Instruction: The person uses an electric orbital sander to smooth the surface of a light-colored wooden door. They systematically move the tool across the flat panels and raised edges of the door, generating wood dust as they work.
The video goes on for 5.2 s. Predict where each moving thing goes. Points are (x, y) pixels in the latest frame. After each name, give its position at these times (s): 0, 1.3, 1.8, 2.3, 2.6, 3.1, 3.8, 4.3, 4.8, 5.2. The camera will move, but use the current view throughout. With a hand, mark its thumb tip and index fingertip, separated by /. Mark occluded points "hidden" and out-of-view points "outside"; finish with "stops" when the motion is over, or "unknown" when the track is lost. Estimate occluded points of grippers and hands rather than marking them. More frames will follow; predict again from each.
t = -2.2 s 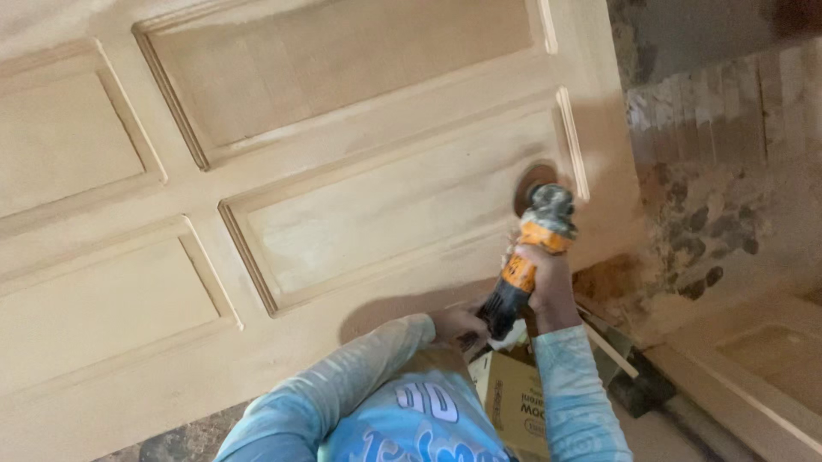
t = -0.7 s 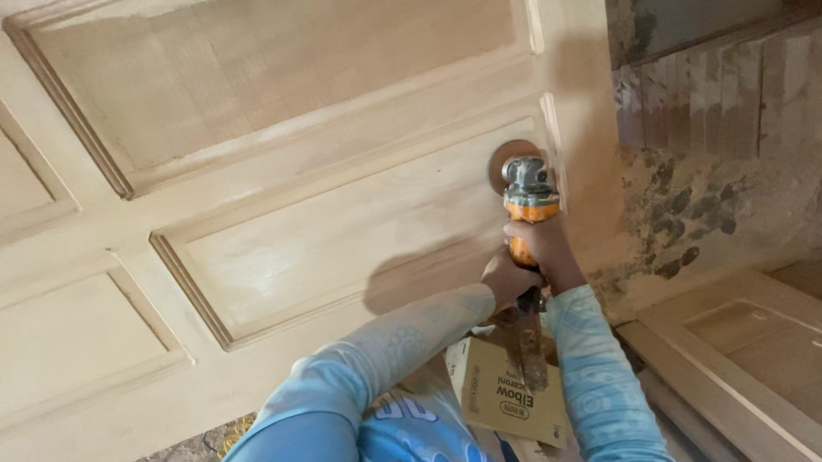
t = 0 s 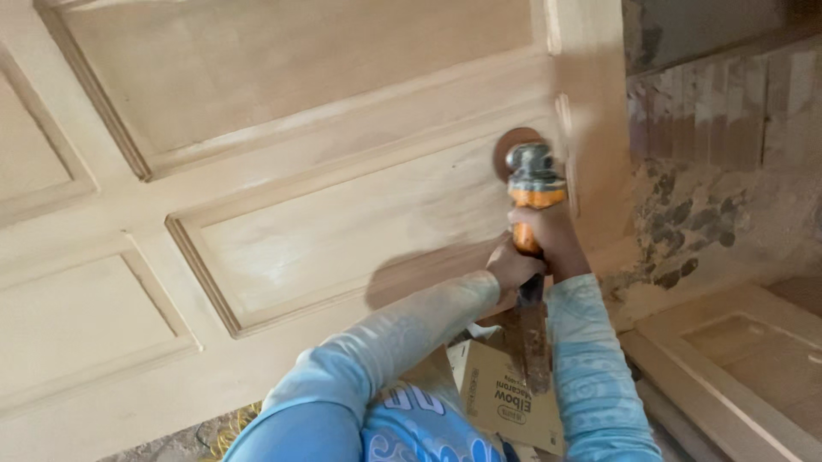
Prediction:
orange and black electric sander: (533, 208) (403, 129) (404, 82) (305, 96) (226, 103) (388, 40) (322, 58) (240, 75) (186, 89) (240, 78)
left hand: (546, 267)/(534, 250) (404, 151)/(418, 161) (404, 95)/(420, 122) (342, 133)/(327, 104) (253, 125)/(285, 136) (390, 48)/(407, 90) (332, 76)/(350, 79) (272, 100)/(268, 81) (188, 106)/(233, 117) (265, 105)/(283, 108)
right hand: (510, 214)/(514, 195) (410, 86)/(387, 107) (396, 27)/(384, 70) (262, 48)/(276, 89) (148, 63)/(197, 65) outside/(375, 29) outside/(299, 45) (180, 16)/(206, 64) (119, 36)/(163, 87) (183, 27)/(213, 69)

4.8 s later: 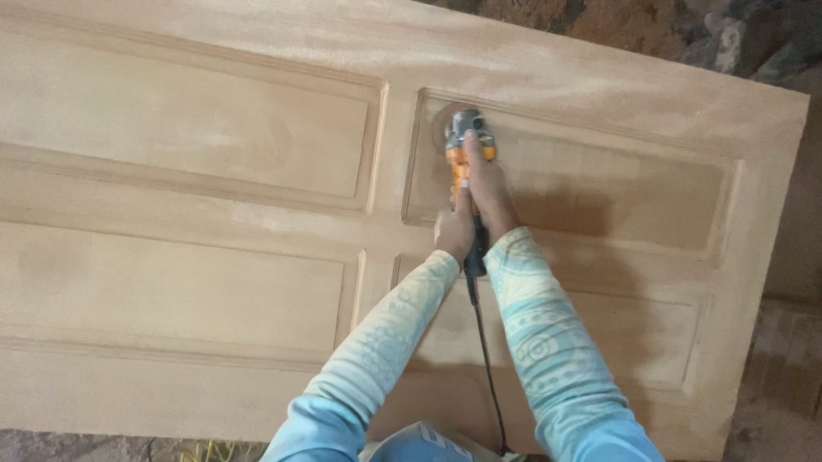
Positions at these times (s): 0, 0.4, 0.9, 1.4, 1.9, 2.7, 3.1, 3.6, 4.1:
orange and black electric sander: (467, 177) (503, 186) (510, 183) (467, 176) (554, 198) (465, 178) (525, 188) (602, 204) (622, 227)
left hand: (464, 189)/(464, 201) (506, 209)/(497, 210) (504, 215)/(502, 197) (462, 198)/(464, 198) (551, 211)/(540, 218) (465, 201)/(464, 190) (517, 193)/(510, 223) (597, 214)/(575, 236) (626, 233)/(594, 254)
right hand: (471, 137)/(455, 170) (512, 150)/(493, 174) (525, 144)/(500, 171) (471, 139)/(461, 161) (581, 160)/(546, 185) (467, 140)/(471, 159) (541, 148)/(526, 164) (632, 170)/(600, 196) (653, 193)/(618, 213)

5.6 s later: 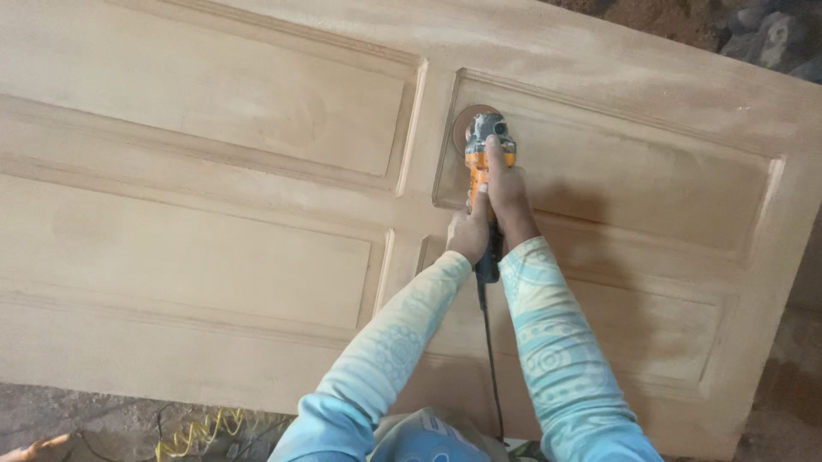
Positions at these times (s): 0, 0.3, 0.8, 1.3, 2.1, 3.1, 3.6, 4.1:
orange and black electric sander: (485, 180) (499, 180) (500, 170) (499, 159) (495, 186) (481, 209) (482, 217) (475, 225)
left hand: (484, 189)/(481, 221) (495, 190)/(485, 224) (495, 178)/(494, 209) (494, 182)/(488, 174) (490, 209)/(489, 209) (482, 237)/(480, 217) (488, 241)/(483, 234) (475, 244)/(472, 250)
right hand: (494, 142)/(476, 168) (512, 141)/(489, 168) (505, 128)/(485, 154) (508, 121)/(486, 145) (499, 153)/(492, 173) (486, 173)/(470, 189) (490, 187)/(476, 206) (483, 195)/(466, 219)

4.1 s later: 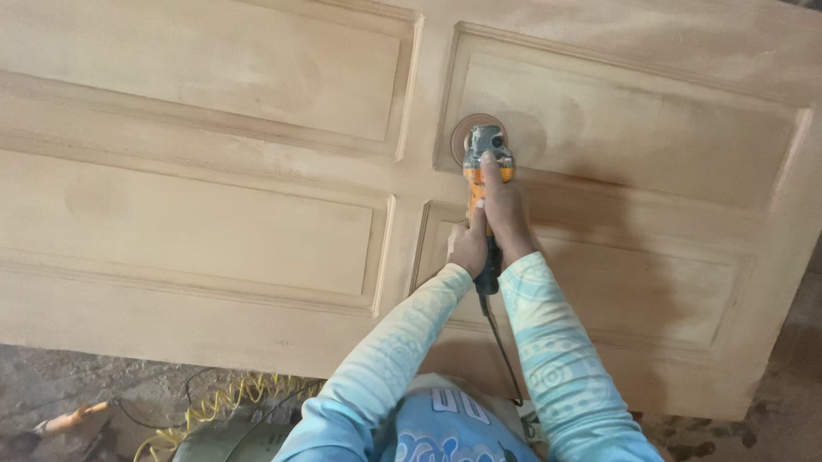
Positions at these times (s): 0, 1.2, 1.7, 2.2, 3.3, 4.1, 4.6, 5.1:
orange and black electric sander: (484, 191) (609, 207) (534, 201) (474, 185) (596, 206) (490, 192) (623, 198) (639, 180)
left hand: (484, 210)/(482, 218) (615, 212)/(584, 240) (530, 211)/(515, 239) (475, 205)/(471, 207) (597, 214)/(570, 240) (484, 206)/(493, 223) (621, 213)/(595, 231) (639, 190)/(607, 221)
right hand: (490, 159)/(475, 185) (639, 170)/(603, 189) (548, 165)/(521, 190) (477, 151)/(467, 173) (624, 173)/(590, 194) (495, 158)/(500, 161) (656, 157)/(631, 174) (671, 146)/(631, 170)

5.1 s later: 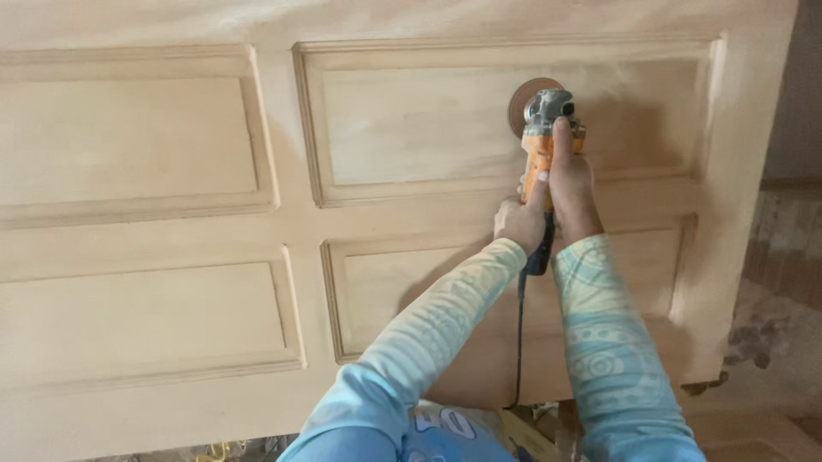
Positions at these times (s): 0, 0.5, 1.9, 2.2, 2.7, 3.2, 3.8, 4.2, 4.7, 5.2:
orange and black electric sander: (543, 163) (472, 179) (564, 141) (491, 144) (522, 134) (656, 130) (650, 127) (555, 126) (572, 121) (653, 128)
left hand: (543, 176)/(528, 208) (473, 196)/(475, 221) (562, 162)/(547, 171) (490, 177)/(488, 158) (520, 155)/(522, 170) (661, 135)/(627, 168) (652, 135)/(617, 167) (556, 148)/(552, 159) (574, 141)/(575, 160) (653, 138)/(629, 169)
right hand: (562, 123)/(534, 153) (473, 141)/(458, 172) (589, 98)/(556, 129) (494, 102)/(488, 136) (531, 96)/(528, 128) (694, 82)/(663, 116) (684, 80)/(649, 113) (571, 89)/(562, 122) (587, 86)/(575, 128) (681, 85)/(645, 125)

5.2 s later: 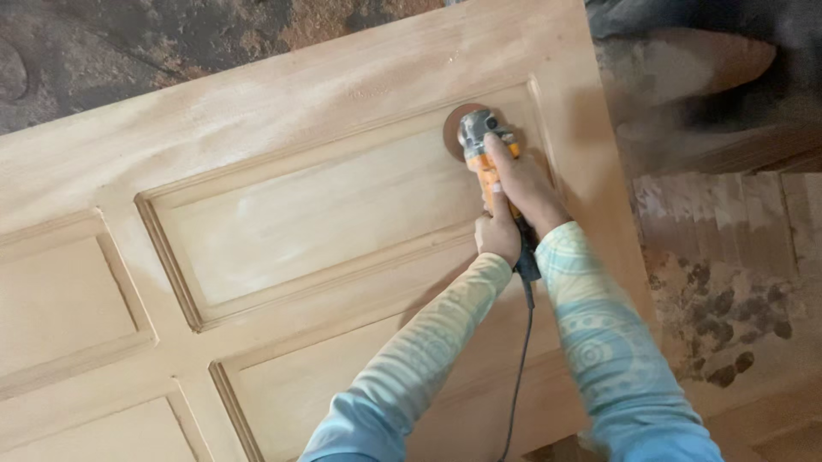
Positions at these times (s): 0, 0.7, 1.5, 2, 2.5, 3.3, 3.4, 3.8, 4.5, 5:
orange and black electric sander: (495, 176) (522, 163) (317, 229) (415, 201) (467, 205) (483, 205) (459, 206) (416, 234) (529, 228) (460, 245)
left hand: (497, 185)/(503, 211) (525, 170)/(514, 198) (324, 248)/(368, 252) (428, 231)/(425, 209) (485, 225)/(475, 216) (488, 224)/(483, 234) (470, 233)/(469, 223) (416, 254)/(450, 264) (529, 236)/(518, 259) (462, 256)/(468, 273)
right hand: (489, 140)/(483, 176) (531, 117)/(513, 150) (282, 212)/(319, 208) (395, 170)/(401, 197) (462, 174)/(464, 199) (482, 171)/(471, 195) (452, 178)/(456, 197) (402, 213)/(412, 230) (537, 193)/(522, 212) (456, 216)/(455, 231)

